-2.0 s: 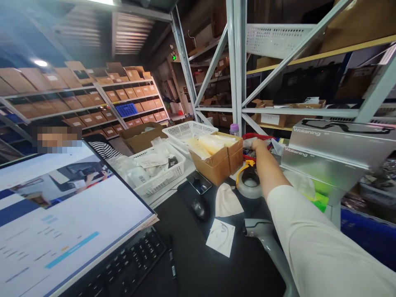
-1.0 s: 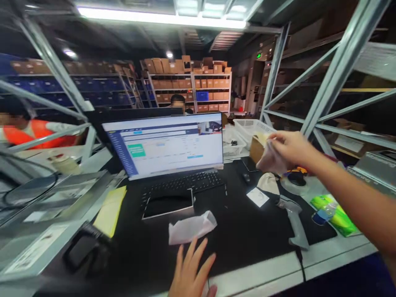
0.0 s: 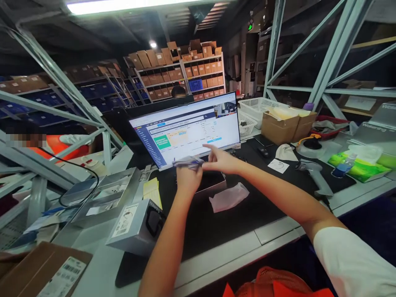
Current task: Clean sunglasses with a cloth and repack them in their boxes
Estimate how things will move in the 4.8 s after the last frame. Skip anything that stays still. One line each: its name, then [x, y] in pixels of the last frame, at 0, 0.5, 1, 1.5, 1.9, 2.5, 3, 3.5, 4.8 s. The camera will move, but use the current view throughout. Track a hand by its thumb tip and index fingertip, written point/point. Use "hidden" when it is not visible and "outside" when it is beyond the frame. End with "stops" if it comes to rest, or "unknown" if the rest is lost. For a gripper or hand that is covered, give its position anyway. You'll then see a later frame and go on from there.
blue glasses in a translucent sleeve: [191, 163] [216, 159] [222, 154] [218, 158] [215, 168] [222, 151] [213, 177] [212, 172] [213, 176]
open glasses box with black lining: [209, 181] [212, 180] [211, 180] [216, 179] [215, 182] [212, 178] [208, 187] [209, 191] [210, 191]
left hand: [201, 165]/[202, 161] [205, 190]/[203, 170] [203, 175]/[199, 177] [207, 180]/[205, 182] [205, 186]/[207, 187] [209, 186]/[202, 187] [210, 190]/[203, 187] [207, 186]/[201, 185] [210, 184]/[208, 190]
right hand: [204, 167]/[202, 158] [216, 156]/[216, 158] [224, 151]/[222, 153] [221, 155]/[218, 156] [218, 165]/[215, 167] [223, 153]/[220, 153] [218, 175]/[219, 178] [216, 169]/[216, 172] [218, 178]/[217, 181]

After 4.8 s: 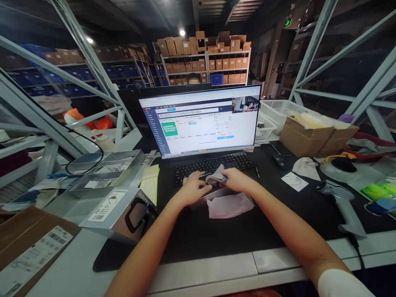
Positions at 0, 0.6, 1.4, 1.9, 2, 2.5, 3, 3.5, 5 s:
blue glasses in a translucent sleeve: [216, 177] [219, 173] [227, 172] stops
red mirrored sunglasses: hidden hidden hidden hidden hidden [230, 204] [223, 200] [245, 178] [235, 199]
frosted protective sleeve: [230, 205] [230, 205] [230, 205] [230, 205] [233, 205] [229, 204] [220, 200] [201, 177] [228, 192]
open glasses box with black lining: [209, 193] [215, 188] [214, 186] [208, 185] stops
left hand: [211, 186]/[207, 191] [210, 183]/[211, 173] [226, 184]/[213, 188] [223, 221]/[226, 199] [223, 222]/[223, 196] [215, 210]/[219, 197] [202, 201]/[210, 200] [184, 185]/[186, 185] [225, 194]/[230, 198]
right hand: [221, 181]/[219, 183] [223, 171]/[226, 172] [235, 170]/[237, 172] [257, 189]/[256, 193] [254, 197]/[254, 203] [248, 206]/[246, 205] [239, 197]/[240, 203] [258, 178]/[254, 178] [247, 191]/[246, 192]

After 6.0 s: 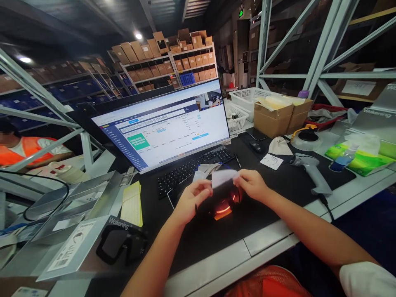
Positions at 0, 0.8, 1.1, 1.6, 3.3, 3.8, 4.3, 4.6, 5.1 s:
red mirrored sunglasses: [222, 202] [235, 184] [239, 178] [237, 179] [171, 167] [179, 175] [190, 185] [193, 185] [187, 193]
frosted protective sleeve: [224, 177] [159, 179] hidden hidden hidden hidden hidden hidden hidden
pale cleaning cloth: [280, 146] [280, 146] [280, 146] [280, 146] [276, 138] [260, 139] [208, 158] [197, 165] [192, 181]
left hand: [211, 191]/[214, 188] [160, 178]/[165, 180] [192, 188]/[193, 195] [198, 188]/[194, 192] [159, 174]/[154, 160] [175, 179]/[163, 158] [180, 186]/[178, 163] [185, 186]/[181, 163] [181, 184]/[175, 165]
right hand: [234, 177]/[236, 185] [246, 170]/[244, 173] [253, 164]/[251, 164] [259, 167]/[251, 167] [272, 138]/[276, 135] [248, 121]/[251, 133] [193, 140]/[203, 156] [187, 166]/[194, 176] [182, 185]/[183, 179]

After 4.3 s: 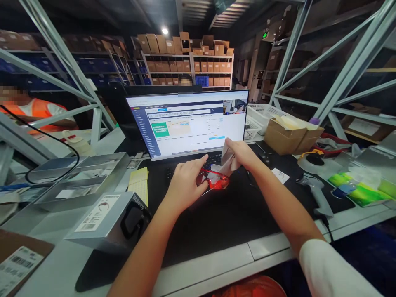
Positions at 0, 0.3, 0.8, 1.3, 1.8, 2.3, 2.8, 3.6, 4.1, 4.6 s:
red mirrored sunglasses: [214, 179] [216, 180] [213, 186] [205, 174] [207, 173] [205, 172] [203, 173] [207, 176] [206, 173] [202, 170]
pale cleaning cloth: [228, 158] [221, 162] [212, 176] [221, 176] [220, 178] [216, 178] [216, 177] [222, 182] [229, 177] [223, 173]
left hand: [204, 178]/[208, 157] [207, 179]/[209, 157] [207, 176]/[207, 158] [202, 173]/[201, 156] [207, 177]/[209, 163] [205, 176]/[208, 162] [203, 175]/[204, 163] [203, 176]/[205, 168] [197, 173]/[195, 162] [194, 171]/[191, 162]
right hand: [224, 139]/[228, 156] [219, 160]/[221, 171] [208, 177]/[207, 172] [219, 173]/[215, 172] [216, 176]/[215, 176] [213, 175]/[213, 176] [213, 174]/[212, 177] [216, 180]/[219, 182] [225, 177]/[226, 177] [219, 162]/[223, 170]

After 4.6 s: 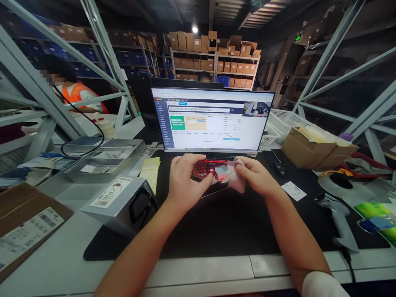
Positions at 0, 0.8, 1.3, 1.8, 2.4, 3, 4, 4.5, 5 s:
red mirrored sunglasses: [215, 170] [220, 164] [224, 165] [217, 163] [217, 172] [226, 178] [229, 180] [229, 184] [224, 184]
pale cleaning cloth: [236, 177] [224, 178] [226, 180] [226, 175] [246, 177] [255, 175] [273, 169] [245, 172] [236, 185]
left hand: [207, 169]/[206, 159] [210, 169]/[210, 160] [213, 172]/[214, 164] [209, 171]/[208, 161] [209, 173]/[213, 161] [210, 178]/[221, 165] [212, 179]/[223, 168] [215, 181]/[227, 164] [222, 183]/[230, 172]
right hand: [233, 165]/[236, 174] [238, 160]/[219, 154] [232, 166]/[223, 160] [226, 167]/[223, 166] [248, 165]/[248, 178] [252, 162]/[247, 168] [284, 149]/[261, 145] [245, 166]/[226, 168] [235, 189]/[233, 190]

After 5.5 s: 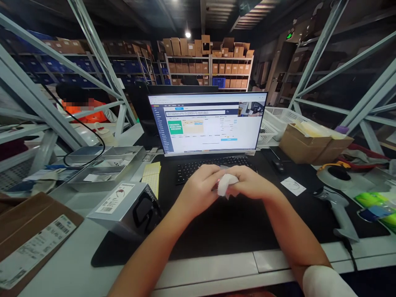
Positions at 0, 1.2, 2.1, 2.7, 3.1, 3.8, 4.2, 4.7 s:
red mirrored sunglasses: [217, 187] [216, 167] [225, 170] [222, 159] [221, 159] [221, 164] stops
pale cleaning cloth: [226, 184] [232, 175] [229, 166] [219, 173] [219, 173] [219, 179] [220, 173] [219, 169]
left hand: [220, 182]/[225, 171] [206, 174]/[203, 164] [216, 177]/[218, 168] [211, 170]/[213, 159] [212, 171]/[213, 160] [213, 174]/[215, 162] [217, 176]/[221, 165] [214, 173]/[216, 161]
right hand: [230, 187]/[227, 191] [229, 168]/[235, 181] [232, 160]/[227, 160] [209, 176]/[213, 171] [211, 175]/[210, 168] [218, 168]/[217, 175] [217, 166]/[217, 166] [222, 162]/[223, 163]

